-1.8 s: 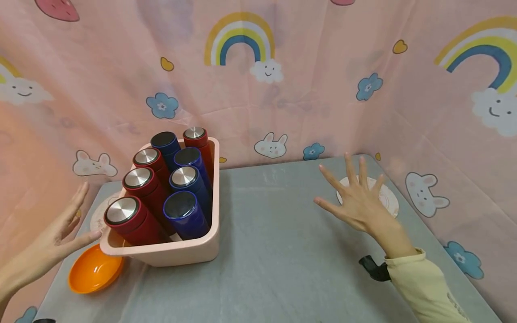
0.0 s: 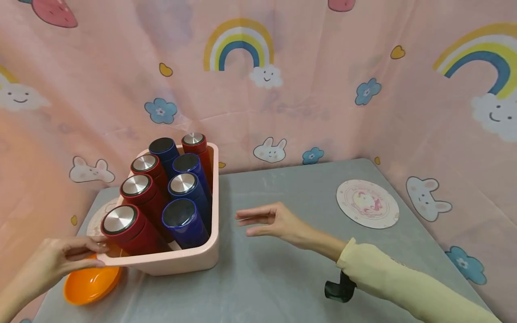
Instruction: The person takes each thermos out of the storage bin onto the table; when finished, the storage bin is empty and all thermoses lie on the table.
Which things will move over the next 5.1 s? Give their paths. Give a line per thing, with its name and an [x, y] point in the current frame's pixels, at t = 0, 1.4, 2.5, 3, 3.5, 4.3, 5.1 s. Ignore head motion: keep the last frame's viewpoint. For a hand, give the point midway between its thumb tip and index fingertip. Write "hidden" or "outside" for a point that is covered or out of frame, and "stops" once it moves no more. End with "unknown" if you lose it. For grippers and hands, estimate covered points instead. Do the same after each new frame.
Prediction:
glossy blue thermos with black top: [185, 223] [185, 223] [186, 226] [190, 225] [190, 221] [185, 215] [180, 200]
right hand: [249, 222] [213, 210] [192, 216] [197, 215] [195, 210] [189, 198] [181, 166]

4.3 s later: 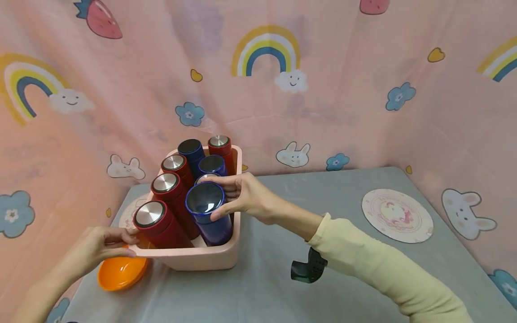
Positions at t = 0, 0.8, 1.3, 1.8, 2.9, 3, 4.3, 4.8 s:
glossy blue thermos with black top: [210, 214] [206, 199] [215, 186] [265, 179] [279, 201] [277, 199] [261, 172] [262, 171]
right hand: [214, 198] [208, 167] [217, 146] [272, 143] [289, 175] [288, 174] [270, 152] [271, 150]

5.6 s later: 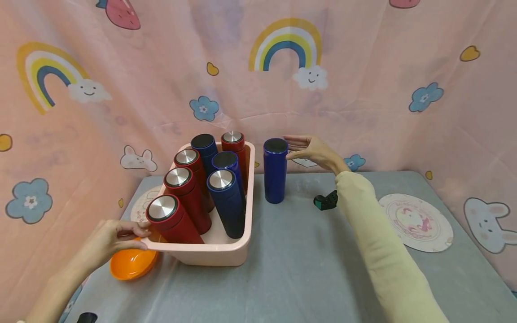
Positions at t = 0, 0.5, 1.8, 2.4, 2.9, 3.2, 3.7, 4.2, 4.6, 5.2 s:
right hand: [293, 147] [308, 147] [303, 185] [277, 194] [260, 187] [255, 183] [247, 180] [239, 180] [233, 180] [230, 183]

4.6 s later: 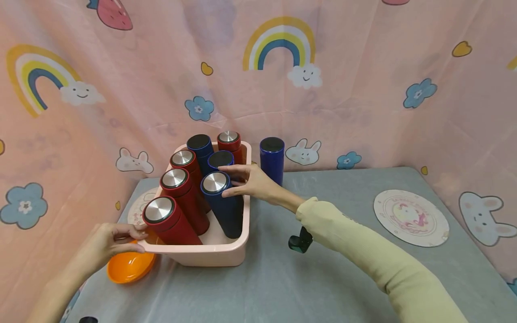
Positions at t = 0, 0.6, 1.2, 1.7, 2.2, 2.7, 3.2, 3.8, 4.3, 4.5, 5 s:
matte navy thermos with steel top: [224, 205] [224, 206] [227, 206] [227, 205] [227, 203] [225, 202] [225, 194] [223, 175] [230, 161] [234, 162] [259, 159]
right hand: [230, 179] [227, 183] [231, 185] [230, 182] [231, 178] [229, 177] [230, 165] [227, 144] [235, 126] [240, 126] [265, 123]

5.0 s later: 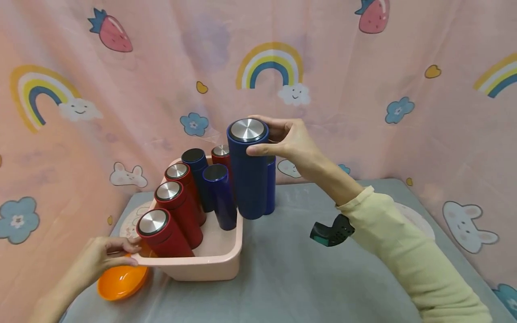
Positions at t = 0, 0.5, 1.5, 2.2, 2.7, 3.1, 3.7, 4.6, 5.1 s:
matte navy thermos with steel top: [250, 169] [271, 183] [292, 197] [294, 182] stops
right hand: [256, 135] [280, 153] [303, 174] [305, 162] [305, 159] [307, 159] [314, 158] [329, 160] [324, 175]

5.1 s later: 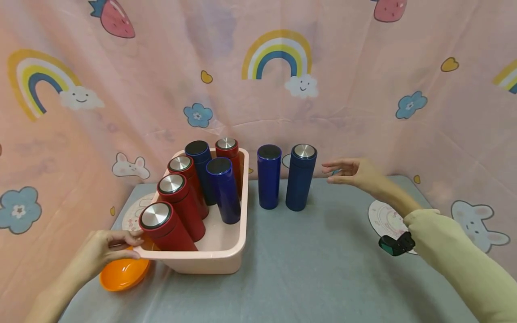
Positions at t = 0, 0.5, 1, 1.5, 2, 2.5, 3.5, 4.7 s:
right hand: [332, 172] [314, 187] [288, 202] [263, 202] [250, 187] [248, 171] [231, 164] [230, 174]

